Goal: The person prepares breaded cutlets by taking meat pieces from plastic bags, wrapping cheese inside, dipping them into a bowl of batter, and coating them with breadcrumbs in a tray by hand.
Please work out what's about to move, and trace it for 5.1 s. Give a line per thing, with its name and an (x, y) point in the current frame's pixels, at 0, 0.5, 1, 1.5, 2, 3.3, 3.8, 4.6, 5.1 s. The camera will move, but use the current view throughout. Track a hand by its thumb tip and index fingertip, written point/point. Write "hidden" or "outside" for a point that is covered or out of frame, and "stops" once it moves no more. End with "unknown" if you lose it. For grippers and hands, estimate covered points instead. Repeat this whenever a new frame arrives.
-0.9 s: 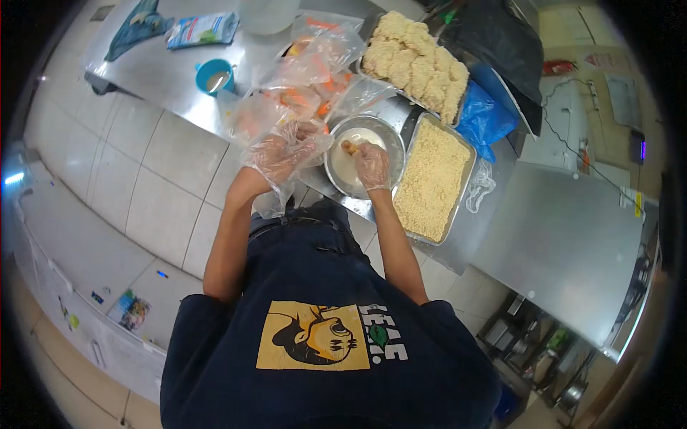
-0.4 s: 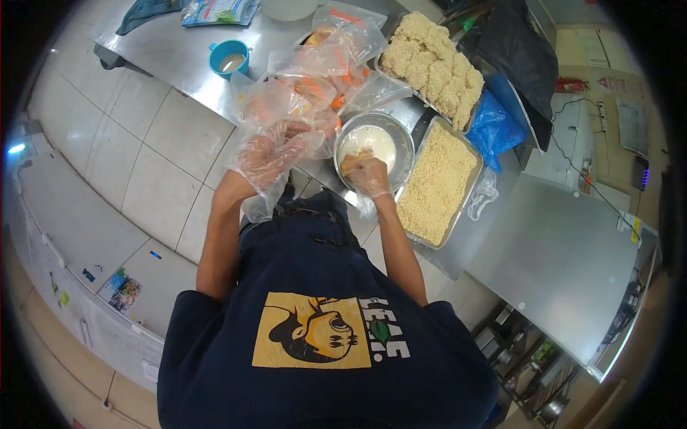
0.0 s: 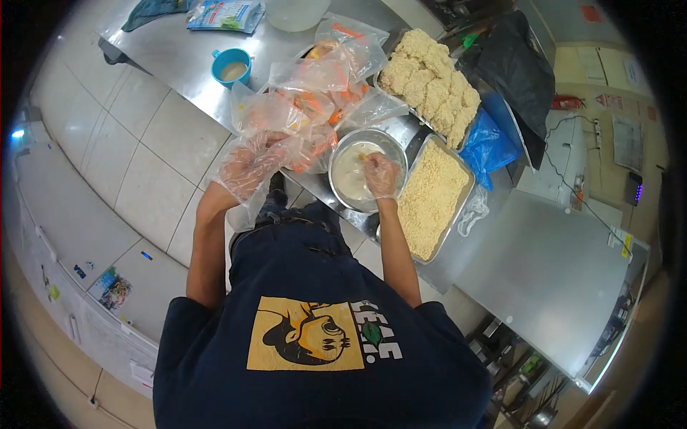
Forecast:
cheese-stuffed raw meat piece: (366, 161) (370, 154) (360, 147) (365, 162) (365, 149) (362, 172) (380, 179) (426, 217) (426, 217)
left hand: (281, 151)/(286, 142) (258, 150)/(266, 136) (250, 150)/(257, 137) (244, 162)/(254, 146) (256, 173)/(266, 158) (261, 138)/(267, 164) (345, 133)/(340, 142) (457, 196)/(448, 192) (441, 198)/(436, 181)
right hand: (368, 162)/(369, 160) (372, 153)/(373, 152) (356, 146)/(356, 144) (368, 163)/(377, 167) (368, 150)/(370, 154) (372, 177)/(386, 185) (391, 184)/(400, 196) (428, 245)/(427, 250) (445, 212)/(440, 217)

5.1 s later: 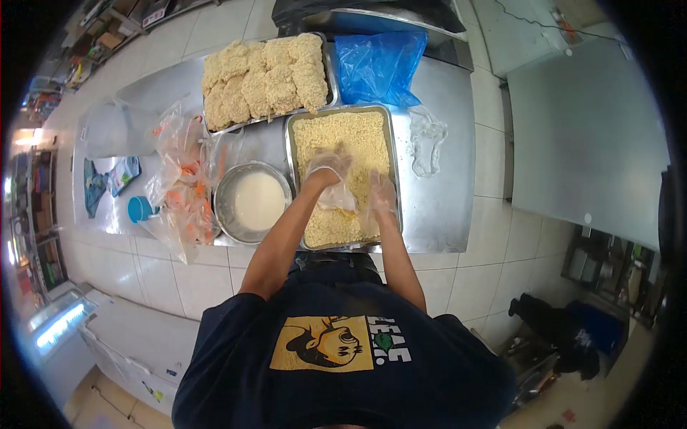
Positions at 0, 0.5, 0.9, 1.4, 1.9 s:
left hand: (350, 164)/(340, 149) (349, 157)/(338, 149) (336, 146)/(327, 128) (347, 147)/(336, 144) (333, 167)/(334, 158)
right hand: (370, 173)/(382, 178) (358, 158)/(352, 157) (362, 151)/(375, 141) (355, 148)/(351, 156) (323, 198)/(333, 173)

